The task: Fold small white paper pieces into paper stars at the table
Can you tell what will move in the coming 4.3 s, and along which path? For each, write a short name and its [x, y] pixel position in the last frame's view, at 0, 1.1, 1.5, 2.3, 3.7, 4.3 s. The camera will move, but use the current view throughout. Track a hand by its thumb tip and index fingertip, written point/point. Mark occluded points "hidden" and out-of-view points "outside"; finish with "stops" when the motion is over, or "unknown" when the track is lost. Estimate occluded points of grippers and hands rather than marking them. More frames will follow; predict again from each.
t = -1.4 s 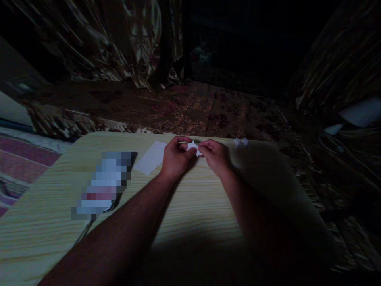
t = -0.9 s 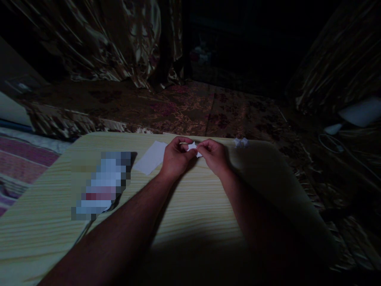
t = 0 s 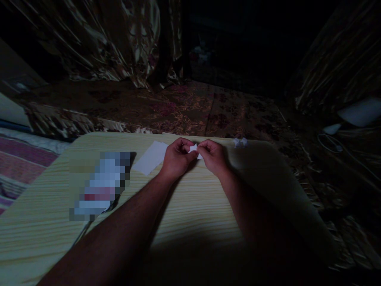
left hand: [199, 153]/[193, 147] [197, 152]/[192, 144] [195, 151]/[190, 143] [194, 147]/[191, 143] [195, 151]/[195, 149] [194, 145]/[191, 148]

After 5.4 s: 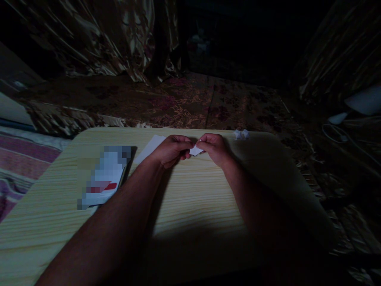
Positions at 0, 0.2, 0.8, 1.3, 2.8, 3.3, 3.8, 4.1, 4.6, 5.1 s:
small folded white paper: [195, 150] [196, 150] [197, 151] [197, 148] [198, 147] [192, 138] stops

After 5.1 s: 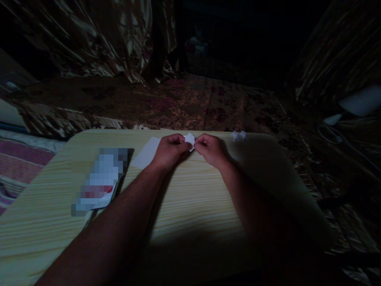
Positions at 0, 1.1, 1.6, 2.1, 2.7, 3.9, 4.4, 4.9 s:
small folded white paper: [190, 141] [191, 141] [192, 141] [192, 143] [193, 143] [192, 144] [193, 148] [192, 149]
left hand: [193, 146]/[187, 145] [193, 144]/[188, 146] [189, 141]/[189, 145] [190, 143]/[188, 146] [191, 145]/[188, 148] [193, 145]/[191, 136] [193, 146]/[192, 141] [192, 145]/[191, 142]
right hand: [195, 145]/[196, 146] [194, 145]/[197, 147] [196, 144]/[198, 146] [197, 143]/[198, 146] [198, 143]/[198, 146] [195, 141]/[199, 134] [194, 144]/[196, 140] [194, 144]/[196, 142]

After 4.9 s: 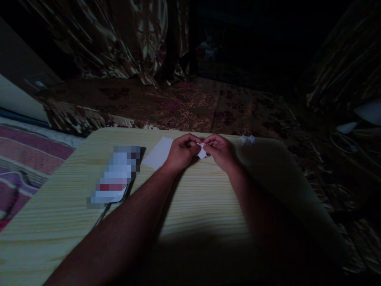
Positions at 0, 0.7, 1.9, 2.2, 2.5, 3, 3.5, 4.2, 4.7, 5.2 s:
small folded white paper: [202, 151] [201, 151] [202, 148] [202, 148] [202, 149] [200, 143] stops
left hand: [202, 147]/[201, 144] [201, 147]/[200, 144] [202, 145]/[199, 143] [202, 145]/[199, 143] [202, 145]/[200, 143] [203, 146]/[198, 137] [203, 147]/[198, 136] [203, 146]/[198, 140] stops

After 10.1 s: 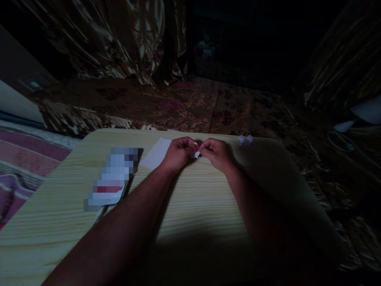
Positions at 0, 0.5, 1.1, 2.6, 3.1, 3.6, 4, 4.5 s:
small folded white paper: [197, 152] [195, 153] [197, 149] [199, 150] [201, 143] [200, 146] [198, 143] [197, 140]
left hand: [198, 149]/[198, 149] [199, 148]/[197, 148] [198, 143]/[196, 146] [202, 146]/[198, 149] [200, 147]/[198, 141] [199, 146]/[199, 141] [196, 143]/[193, 131] [199, 145]/[192, 135]
right hand: [200, 149]/[201, 151] [199, 149]/[201, 151] [198, 148]/[202, 150] [201, 147]/[203, 149] [207, 141]/[207, 143] [204, 143]/[205, 144] [204, 146]/[205, 146] [200, 148]/[203, 148]

